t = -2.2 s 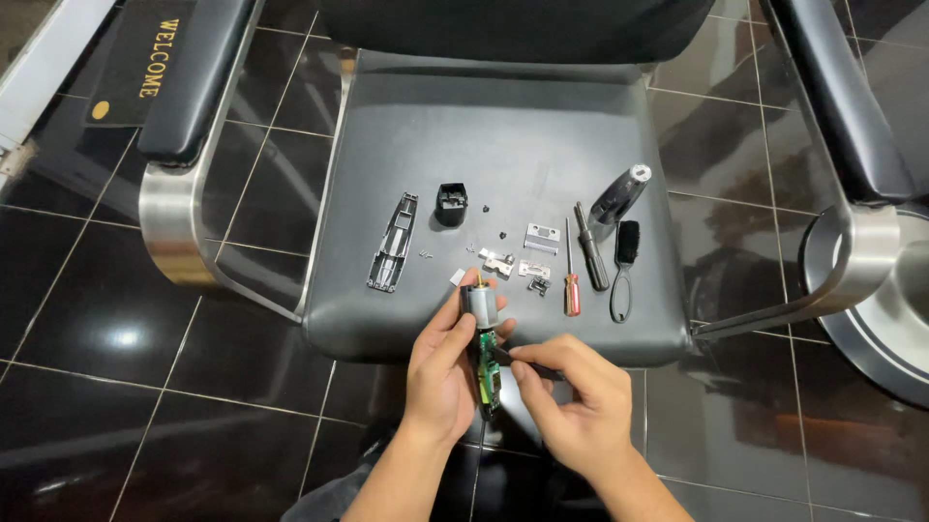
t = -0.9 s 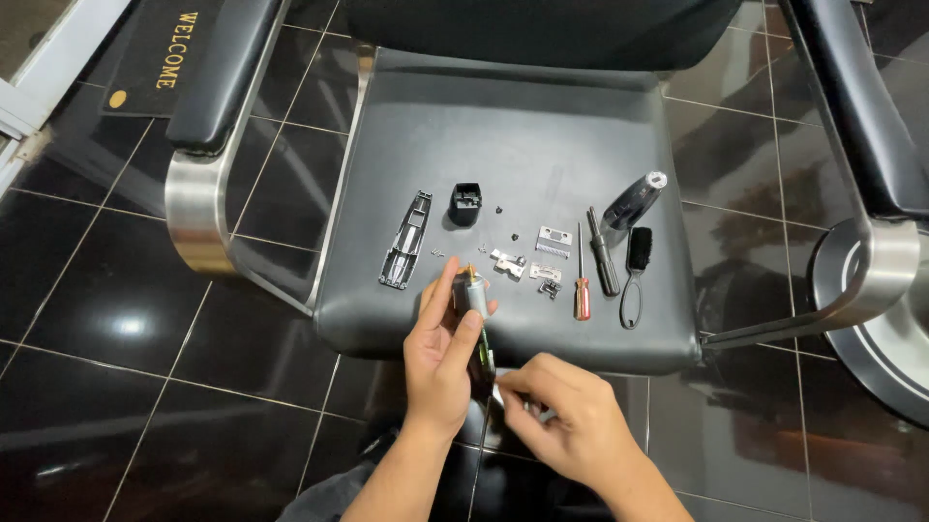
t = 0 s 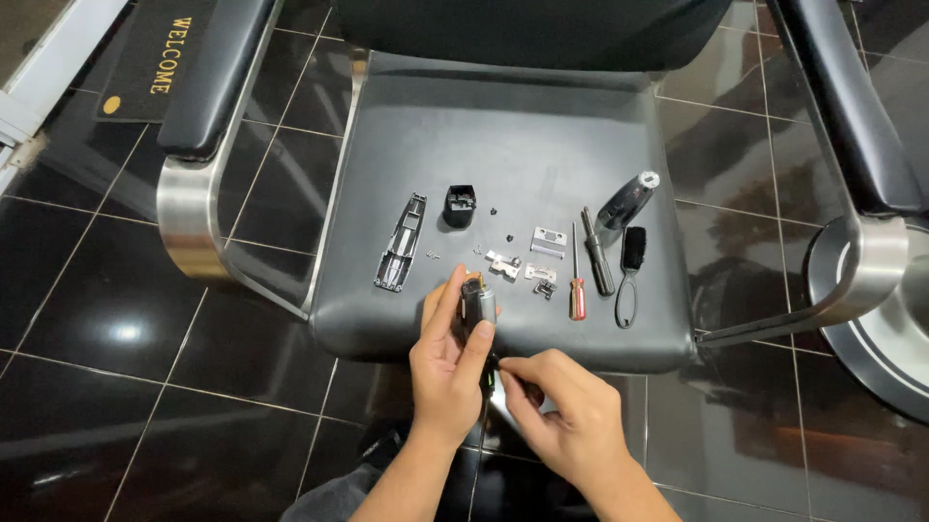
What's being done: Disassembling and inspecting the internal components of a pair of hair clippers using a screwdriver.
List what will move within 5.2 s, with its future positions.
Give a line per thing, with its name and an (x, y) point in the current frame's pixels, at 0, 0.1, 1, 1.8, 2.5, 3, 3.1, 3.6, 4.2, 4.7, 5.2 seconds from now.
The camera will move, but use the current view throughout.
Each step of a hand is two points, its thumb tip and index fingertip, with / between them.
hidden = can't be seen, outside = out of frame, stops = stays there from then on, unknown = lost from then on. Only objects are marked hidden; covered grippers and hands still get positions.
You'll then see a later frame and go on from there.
opened hair clipper body with motor and green circuit board: (489, 348) (490, 350) (485, 352) (478, 336) (475, 337) (481, 338) (480, 340) (463, 340) (464, 343) (474, 351) (487, 354)
small black cleaning brush: (520, 380) (520, 383) (523, 378) (526, 393) (536, 363) (537, 356) (537, 355) (539, 348) (521, 385) (543, 367) (520, 378)
left hand: (489, 325)/(464, 269) (490, 324)/(464, 267) (486, 322)/(460, 264) (468, 309)/(451, 262) (450, 303)/(453, 266) (468, 309)/(456, 267) (470, 309)/(457, 266) (431, 301)/(460, 272) (440, 298)/(477, 273) (452, 303)/(494, 276) (465, 312)/(493, 272)
right hand: (504, 374)/(509, 361) (501, 380)/(505, 367) (519, 373)/(521, 363) (509, 389)/(509, 374) (543, 372)/(540, 355) (503, 392)/(499, 379) (502, 402)/(498, 388) (552, 355)/(543, 347) (509, 391)/(498, 391) (549, 366)/(538, 364) (514, 378)/(515, 370)

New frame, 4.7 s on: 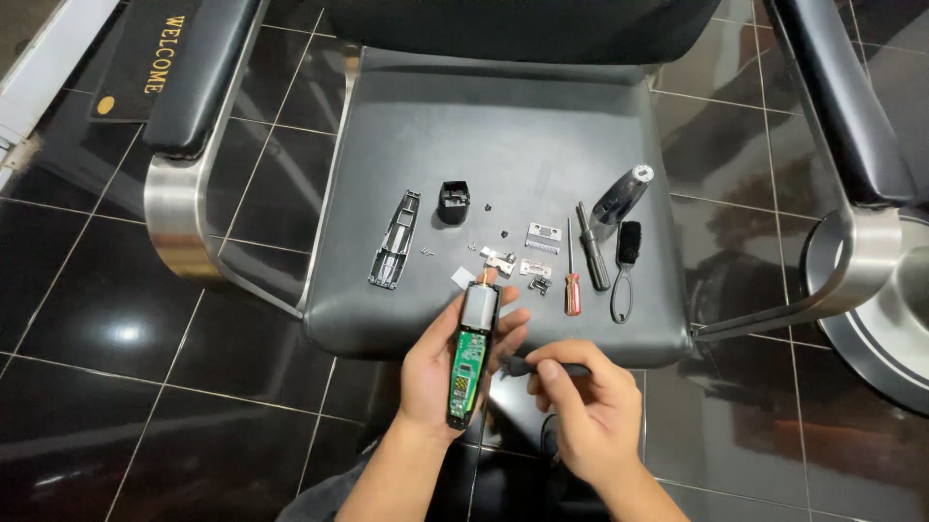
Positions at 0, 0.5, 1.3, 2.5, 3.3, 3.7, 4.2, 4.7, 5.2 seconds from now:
opened hair clipper body with motor and green circuit board: (472, 351) (484, 353) (492, 357) (488, 357) (492, 359) (493, 358) (492, 352) (493, 348) (499, 348)
small black cleaning brush: (540, 367) (517, 378) (539, 382) (526, 369) (533, 371) (531, 365) (550, 366) (520, 382) hidden
left hand: (449, 303)/(491, 275) (462, 312)/(490, 271) (474, 316)/(503, 277) (470, 315)/(496, 275) (471, 316)/(500, 277) (470, 318)/(499, 277) (477, 316)/(493, 276) (485, 317)/(486, 273) (497, 325)/(494, 277)
right hand: (546, 365)/(535, 363) (511, 378)/(512, 370) (537, 374)/(532, 382) (526, 364)/(521, 365) (539, 360)/(531, 367) (537, 358)/(526, 355) (565, 355)/(554, 359) (512, 373)/(514, 367) (514, 368)/(517, 361)

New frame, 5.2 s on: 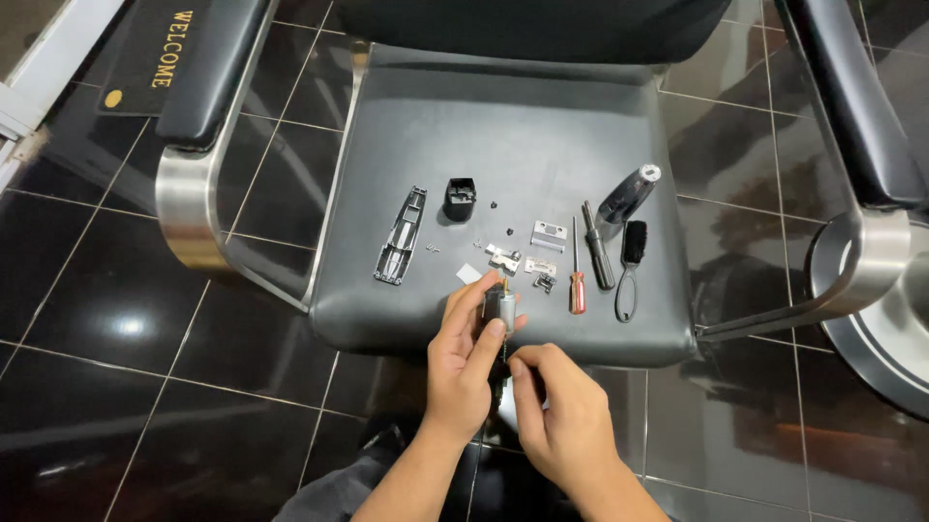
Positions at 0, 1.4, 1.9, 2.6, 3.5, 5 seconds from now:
small black cleaning brush: hidden hidden hidden hidden (543, 384) (554, 360)
left hand: (500, 322)/(498, 275) (478, 309)/(473, 266) (477, 310)/(473, 268) (492, 320)/(487, 277) (482, 314)/(483, 270) (471, 315)/(496, 273)
right hand: (517, 366)/(519, 359) (511, 376)/(513, 370) (515, 385)/(515, 381) (512, 371)/(516, 363) (557, 369)/(549, 374) (577, 345)/(563, 350)

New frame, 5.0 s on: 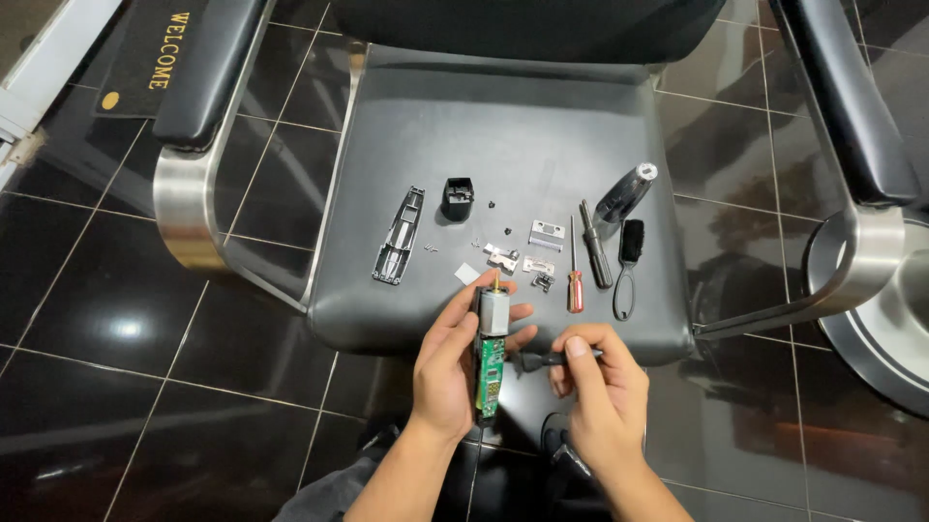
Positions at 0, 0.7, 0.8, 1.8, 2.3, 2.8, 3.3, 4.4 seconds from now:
opened hair clipper body with motor and green circuit board: (491, 352) (485, 355) (486, 357) (480, 354) (471, 347) stops
small black cleaning brush: (552, 358) (527, 371) (528, 365) (569, 369) (518, 379) (518, 373) (523, 389) (521, 377)
left hand: (468, 314)/(494, 272) (461, 307)/(497, 272) (462, 308)/(498, 273) (459, 305)/(496, 275) (443, 300)/(477, 268) stops
right hand: (575, 343)/(561, 349) (533, 361)/(526, 362) (535, 360)/(530, 357) (596, 349)/(577, 359) (523, 366)/(519, 370) (515, 371)/(511, 372) (529, 367)/(522, 378) (514, 369)/(513, 375)

